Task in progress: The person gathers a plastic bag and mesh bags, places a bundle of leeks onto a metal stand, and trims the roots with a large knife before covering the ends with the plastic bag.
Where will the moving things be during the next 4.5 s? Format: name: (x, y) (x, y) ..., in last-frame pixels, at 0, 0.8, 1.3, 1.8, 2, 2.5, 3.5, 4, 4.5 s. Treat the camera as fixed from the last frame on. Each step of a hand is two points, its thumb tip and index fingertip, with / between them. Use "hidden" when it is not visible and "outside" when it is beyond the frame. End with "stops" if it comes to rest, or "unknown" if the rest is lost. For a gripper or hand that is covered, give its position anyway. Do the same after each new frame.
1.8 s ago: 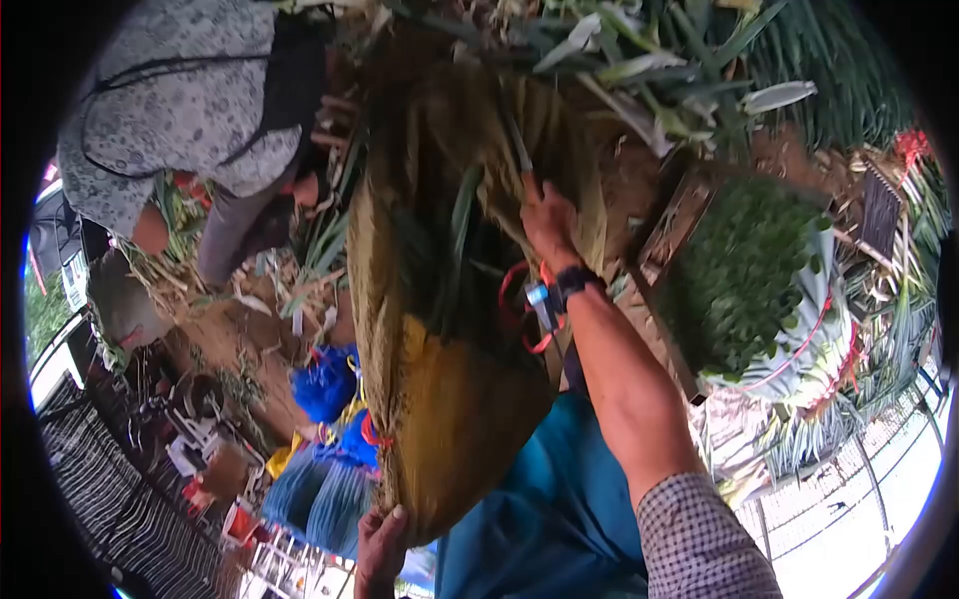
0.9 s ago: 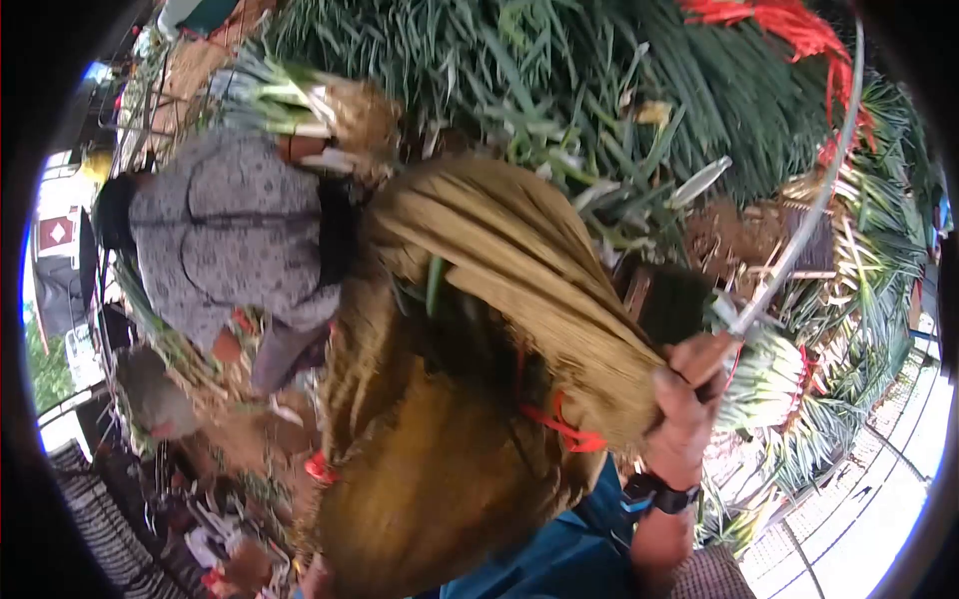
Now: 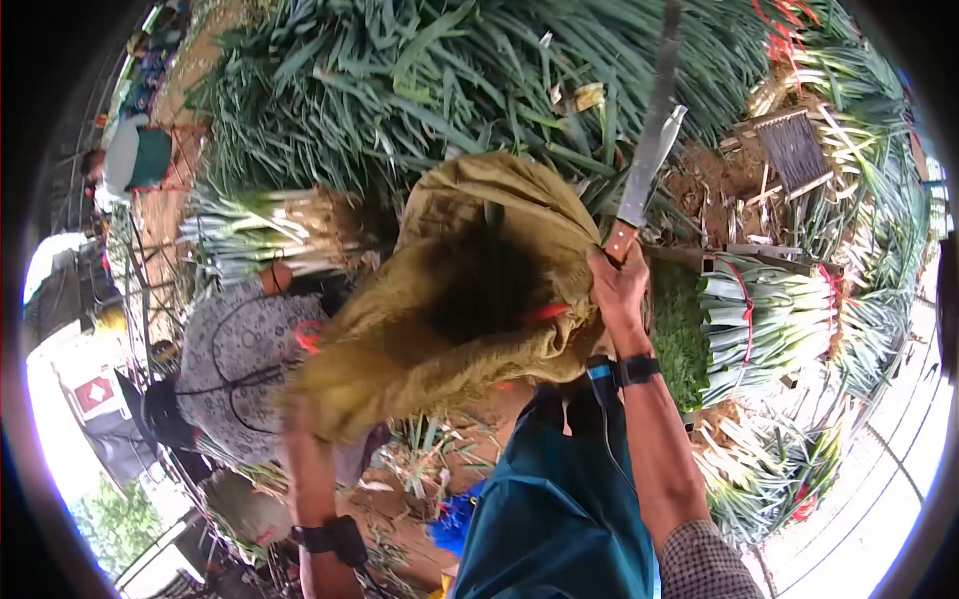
olive-yellow woven sack: (465, 299) (523, 272) (486, 209) (522, 216) stops
large knife with wooden handle: (649, 142) (694, 193) (466, 67) (510, 193) (473, 242) (473, 242) hidden hidden hidden
left hand: (331, 426)/(303, 396) (439, 254)/(432, 244) (280, 154)/(276, 137) (447, 230)/(451, 216) (452, 291)/(453, 277) (472, 391)/(473, 380) (693, 381)/(683, 382) (604, 366)/(597, 372) (618, 445)/(616, 431)
right hand: (594, 249)/(603, 248) (625, 244)/(632, 247) (434, 118)/(446, 109) (484, 281)/(491, 277) (492, 311)/(506, 297) (611, 483)/(609, 487) (544, 550)/(538, 547) (484, 537)/(473, 531) (547, 546)/(541, 543)

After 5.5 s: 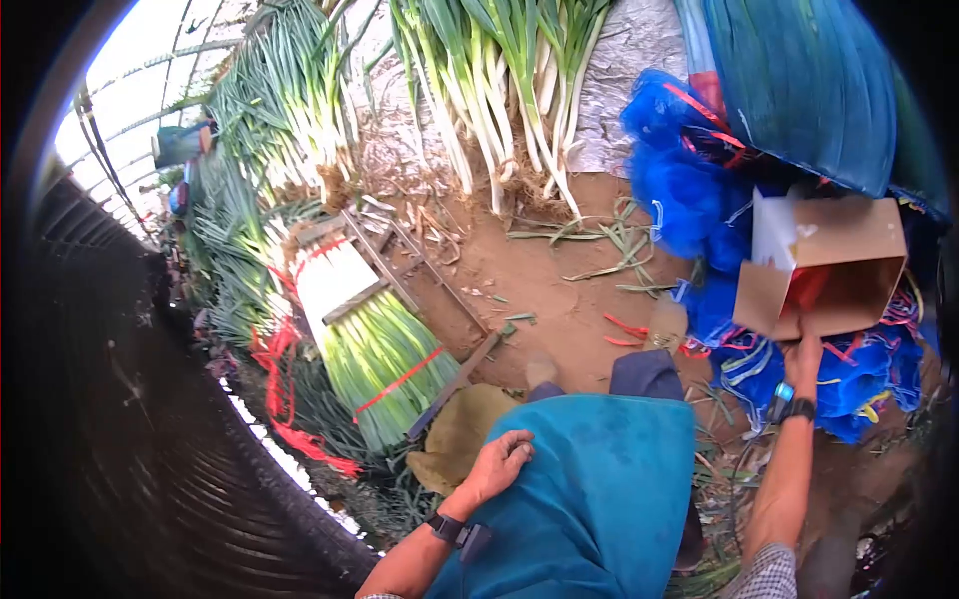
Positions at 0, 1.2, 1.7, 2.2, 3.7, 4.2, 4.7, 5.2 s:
open cardboard box: (820, 267) (512, 356) (502, 343) (517, 342) (518, 324) (464, 330) (359, 239) (327, 146)
orange plastic bag: hidden (528, 368) (504, 403) (505, 405) (454, 394) (422, 370) (283, 292) (308, 192)
left hand: (526, 448)/(529, 437) (526, 416)/(513, 418) (493, 468)/(490, 467) (478, 476)/(479, 476) (431, 448)/(441, 450) (407, 434)/(409, 431) (292, 345)/(303, 342) (311, 230)/(321, 226)
right hand: (805, 316)/(800, 309) (564, 408)/(578, 414) (547, 407)/(558, 405) (565, 404)/(571, 401) (554, 387)/(564, 374) (515, 375)/(532, 367) (367, 264)/(389, 254) (344, 164)/(356, 159)

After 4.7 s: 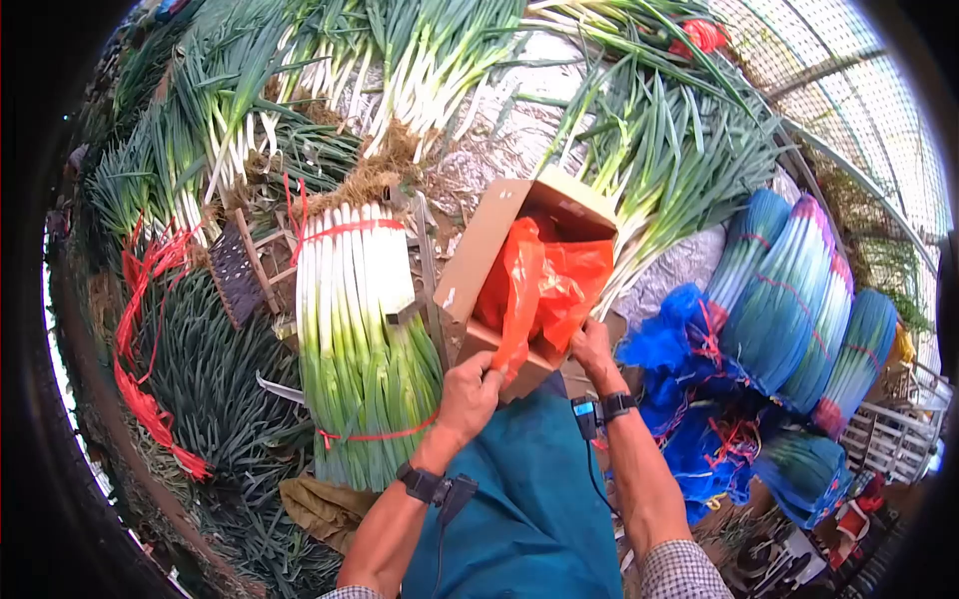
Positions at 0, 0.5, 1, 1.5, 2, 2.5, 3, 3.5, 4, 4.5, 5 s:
open cardboard box: (527, 277) (496, 150) (479, 150) (494, 161) (487, 147) (511, 103) stops
orange plastic bag: (524, 299) (480, 176) (459, 160) (476, 244) (470, 241) (458, 276) (463, 262) (495, 264) (443, 272) (394, 289) (414, 365)
left hand: (502, 365)/(504, 365) (466, 218)/(473, 222) (460, 213)/(468, 218) (436, 322)/(448, 323) (452, 322)/(464, 326) (445, 336)/(457, 339) (453, 327)/(465, 328) (462, 377)/(464, 380) (446, 335)/(444, 329) (392, 334)/(391, 333) (370, 398)/(367, 388)
right hand: (563, 317)/(566, 316) (537, 195)/(540, 197) (486, 172)/(503, 148) (497, 131)/(492, 123) (498, 174)/(498, 189) (512, 129)/(515, 148) (484, 265)/(480, 271) (502, 277)/(505, 279) (444, 295)/(451, 317) (494, 302)/(503, 258) (474, 361)/(466, 358)

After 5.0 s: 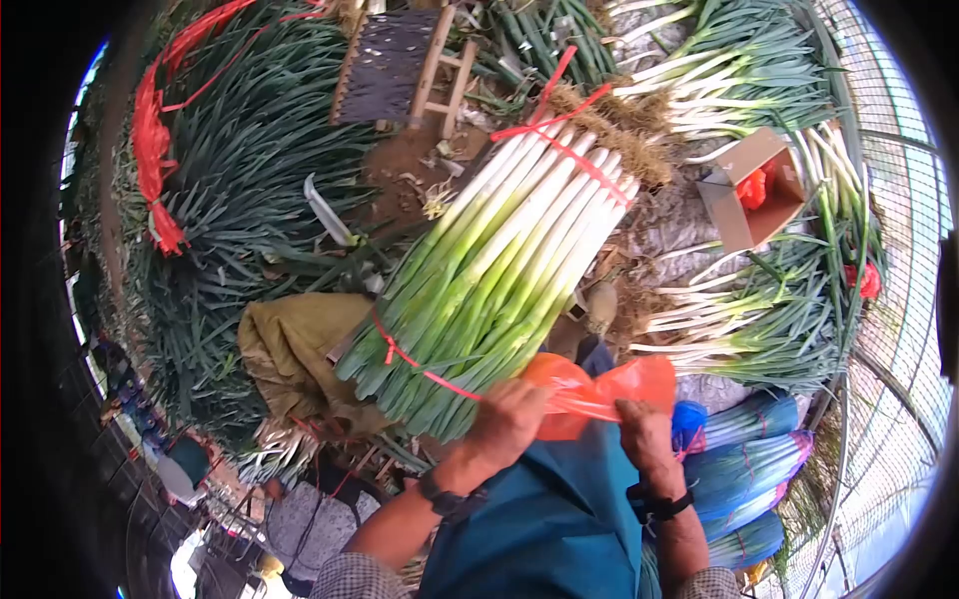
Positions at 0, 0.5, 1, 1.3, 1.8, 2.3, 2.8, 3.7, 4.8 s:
orange plastic bag: (592, 394) (677, 386) (683, 384) (649, 368) (609, 431) (650, 469) (601, 473) (578, 507) (573, 501)
blue mesh bag with red drawstring: hidden hidden hidden hidden (672, 444) (592, 479) (611, 493) (587, 478) (589, 472)
left hand: (544, 407)/(549, 396) (435, 373)/(428, 364) (501, 452)/(487, 413) (616, 399)/(616, 373) (596, 449)/(601, 420) (640, 481)/(649, 476) (595, 489)/(595, 471) (556, 536)/(557, 525) (590, 491)/(606, 472)
right hand: (626, 418)/(621, 410) (688, 439)/(686, 436) (635, 436)/(636, 440) (583, 444)/(584, 435) (650, 464)/(666, 452) (554, 502)/(551, 499) (573, 509)/(574, 506) (578, 486)/(577, 480) (551, 519)/(554, 523)

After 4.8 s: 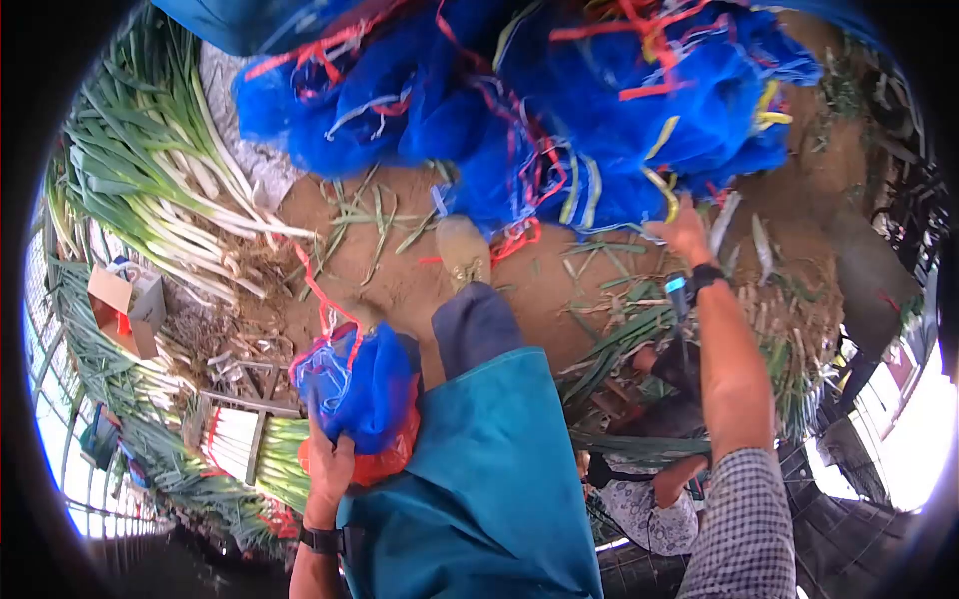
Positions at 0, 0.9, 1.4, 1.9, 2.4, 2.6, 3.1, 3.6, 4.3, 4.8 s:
orange plastic bag: (375, 454) (367, 457) (400, 379) (300, 455) (234, 476) (272, 478) (290, 481) (275, 468) (299, 464) (464, 304)
blue mesh bag with red drawstring: (357, 382) (404, 395) (437, 323) (306, 411) (242, 418) (258, 417) (272, 415) (252, 406) (296, 393) hidden
blue mesh bag with yellow drawstring: (629, 187) (616, 252) (537, 301) (378, 300) (233, 312) (267, 303) (282, 302) (250, 298) (326, 254) (499, 180)
pile of blue mesh bags: (539, 112) (539, 112) (539, 112) (557, 108) (561, 84) (542, 101) (524, 95) (562, 58) (571, 82) (571, 82)
left hand: (342, 438)/(318, 393) (396, 415)/(397, 425) (484, 384)/(470, 365) (269, 408)/(281, 402) (286, 476)/(298, 468) (337, 481)/(335, 465) (351, 476)/(347, 460) (350, 454)/(339, 439) (376, 424)/(362, 397) (531, 279)/(499, 224)
right hand: (655, 220)/(678, 195) (569, 378)/(569, 362) (609, 315)/(624, 281) (680, 237)/(687, 216) (627, 180)/(628, 175) (547, 208)/(558, 207) (537, 141)/(537, 134) (573, 39)/(591, 29) (661, 172)/(658, 161) (770, 212)/(764, 218)

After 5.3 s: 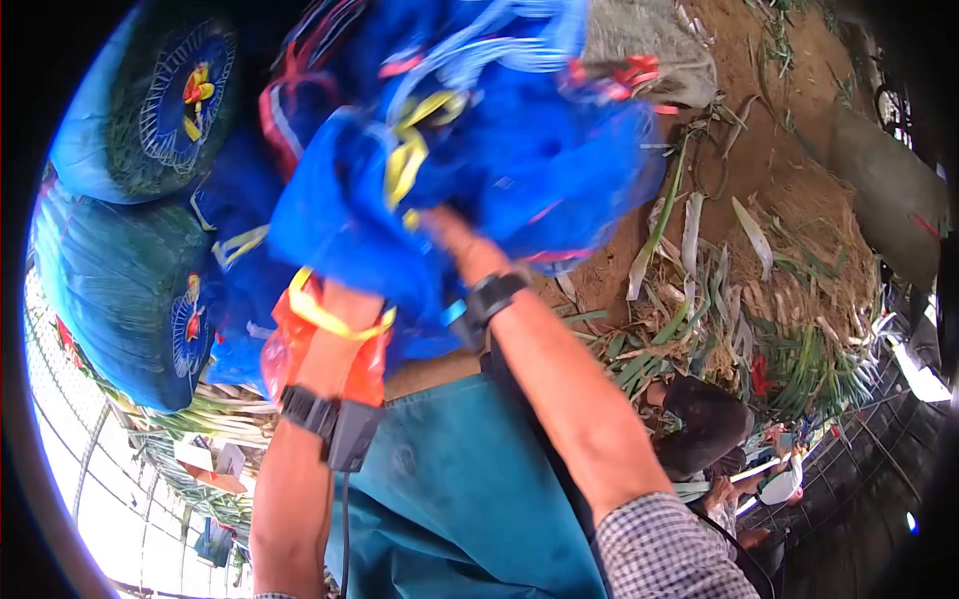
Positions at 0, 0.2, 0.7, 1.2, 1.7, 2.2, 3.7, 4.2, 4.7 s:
orange plastic bag: (307, 352) (254, 463) (236, 409) (263, 404) (250, 401) (224, 475) (230, 410) (213, 417) (206, 484)
pile of blue mesh bags: (450, 165) (362, 225) (388, 253) (390, 215) (401, 257) (362, 290) (348, 244) (345, 267) (330, 260)
grey-beige woven sack: (644, 52) (644, 52) (644, 52) (644, 52) (644, 52) (644, 52) (773, 50) (425, 267) (425, 267)
left hand: (377, 252)/(375, 223) (280, 382)/(275, 359) (284, 357)/(282, 343) (309, 364)/(310, 355) (303, 342)/(302, 329) (267, 460)/(268, 442) (275, 382)/(279, 374) (260, 388)/(263, 377) (247, 463)/(229, 430)
right hand: (403, 250)/(405, 230) (303, 358)/(306, 342) (293, 348)/(299, 350) (249, 71)/(265, 14) (396, 347)/(402, 345) (252, 361)/(256, 368) (837, 331)/(848, 310) (452, 400)/(459, 380) (278, 357)/(281, 340)

